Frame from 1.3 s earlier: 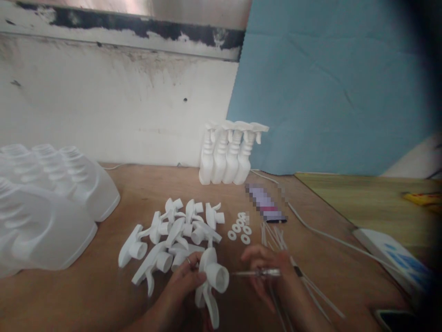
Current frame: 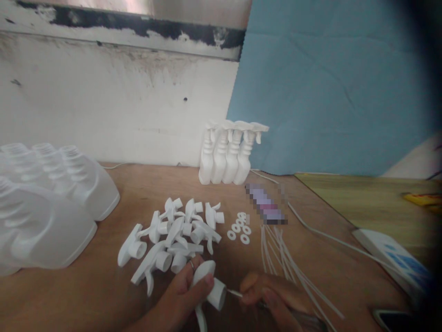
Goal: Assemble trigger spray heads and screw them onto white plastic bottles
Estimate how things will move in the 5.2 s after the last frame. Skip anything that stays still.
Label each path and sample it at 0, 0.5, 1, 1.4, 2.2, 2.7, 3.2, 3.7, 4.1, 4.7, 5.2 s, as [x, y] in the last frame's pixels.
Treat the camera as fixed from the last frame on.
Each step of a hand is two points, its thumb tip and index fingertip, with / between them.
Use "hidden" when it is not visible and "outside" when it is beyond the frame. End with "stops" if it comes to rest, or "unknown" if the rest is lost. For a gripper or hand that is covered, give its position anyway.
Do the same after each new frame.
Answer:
thin metal pick tool: [276, 307] [254, 302] [247, 258] [293, 265] [279, 251] [274, 247] [272, 249] [281, 252] [256, 256] [275, 249] [277, 248]
white trigger spray head: [207, 288] [200, 281] [202, 277] [203, 279] [203, 279] [203, 279] [203, 278] [203, 278] [203, 278] [215, 294] [207, 285]
left hand: [213, 274]/[211, 281] [202, 255]/[205, 275] [199, 253]/[201, 297] [199, 254]/[200, 299] [199, 255]/[200, 298] [199, 253]/[204, 295] [201, 254]/[200, 297] [200, 255]/[200, 298] [200, 254]/[199, 298] [220, 307]/[218, 285] [206, 287]/[207, 251]
right hand: [260, 288]/[245, 310] [250, 314]/[227, 294] [260, 291]/[242, 271] [273, 245]/[256, 235] [262, 236]/[265, 237] [259, 237]/[261, 234] [256, 238]/[258, 234] [263, 239]/[265, 240] [245, 250]/[240, 245] [259, 240]/[257, 240] [260, 239]/[260, 239]

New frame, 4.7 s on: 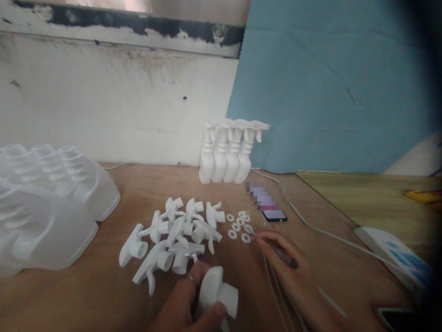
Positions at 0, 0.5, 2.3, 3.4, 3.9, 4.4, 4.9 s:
thin metal pick tool: [276, 248] [278, 247] hidden [320, 238] [300, 235] [274, 236] [286, 247]
white trigger spray head: [216, 293] [208, 285] [197, 294] stops
white trigger spray head: [211, 126] [211, 126] hidden [354, 237] [334, 233] [312, 223] [314, 216]
white plastic bottle: [207, 162] [207, 162] [216, 261] hidden [117, 189] stops
thin plastic dip tube: hidden hidden hidden [257, 263] [242, 235] [287, 289] [300, 292]
left hand: [222, 306]/[219, 285] [207, 286]/[208, 250] [190, 288]/[222, 267] unknown

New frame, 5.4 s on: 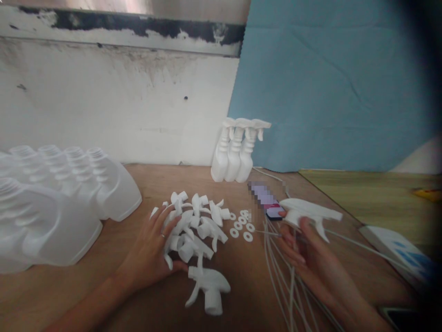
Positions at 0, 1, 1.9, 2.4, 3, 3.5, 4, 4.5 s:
thin metal pick tool: [276, 234] [268, 247] [266, 270] [262, 278] [257, 288] [254, 303] [264, 295] [274, 287]
white trigger spray head: [307, 212] [230, 283] [187, 259] [192, 271] [192, 279] [193, 297] [193, 286] [185, 272]
left hand: [186, 264]/[182, 217] [214, 318]/[231, 302] [188, 239]/[194, 246] [199, 260]/[195, 250] [200, 270]/[199, 262] [200, 282]/[203, 281] [198, 262]/[204, 265] [188, 272]/[186, 255]
right hand: [298, 217]/[290, 223] [241, 293]/[233, 265] [271, 275]/[252, 265] unknown

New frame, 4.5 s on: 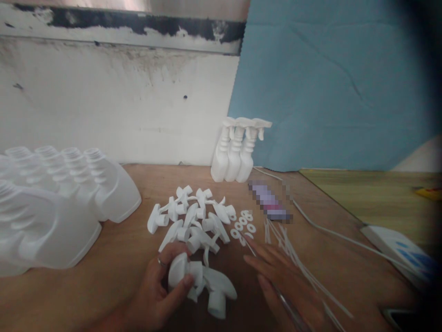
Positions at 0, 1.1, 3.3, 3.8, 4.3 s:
thin metal pick tool: [276, 290] [291, 281] [295, 234] [304, 239] [300, 239]
white trigger spray head: [228, 123] [228, 123] [337, 226] [317, 215] [311, 215]
white plastic bottle: [220, 160] [222, 158] [118, 188] [130, 191] [130, 191]
thin plastic dip tube: hidden hidden [303, 287] [312, 291] [306, 290]
left hand: [189, 275]/[187, 257] [227, 160]/[222, 152] [110, 219]/[110, 209] [129, 215]/[117, 206] [127, 219]/[114, 229]
right hand: [263, 277]/[245, 260] [267, 261]/[253, 250] [336, 227]/[313, 210] [317, 222]/[301, 215] [311, 222]/[297, 214]

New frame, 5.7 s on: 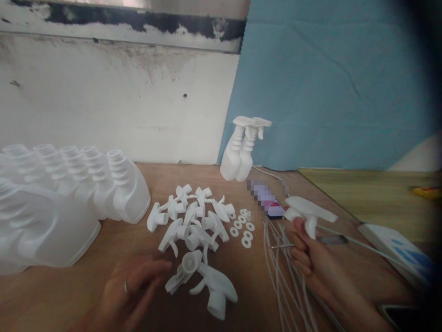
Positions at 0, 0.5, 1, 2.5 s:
thin metal pick tool: [307, 243] [294, 267] [277, 300] [235, 314]
white trigger spray head: [185, 269] [188, 261] [174, 265] [174, 265]
white trigger spray head: [307, 212] [273, 240] [233, 272] [193, 293]
left hand: [158, 277]/[169, 265] [179, 281]/[193, 267] [206, 324]/[203, 329] [193, 267]/[193, 283]

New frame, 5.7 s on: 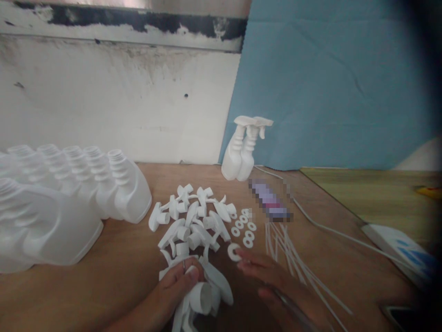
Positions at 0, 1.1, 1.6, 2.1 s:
thin metal pick tool: [283, 298] [303, 250] stops
white trigger spray head: [193, 297] [188, 312] [188, 298] [179, 304]
left hand: [199, 265]/[197, 287] [190, 313]/[192, 303] [192, 278]/[203, 262] [239, 171]/[227, 153]
right hand: [256, 289]/[240, 268] [282, 232]/[267, 223] [281, 230]/[268, 221] [279, 230]/[266, 222]

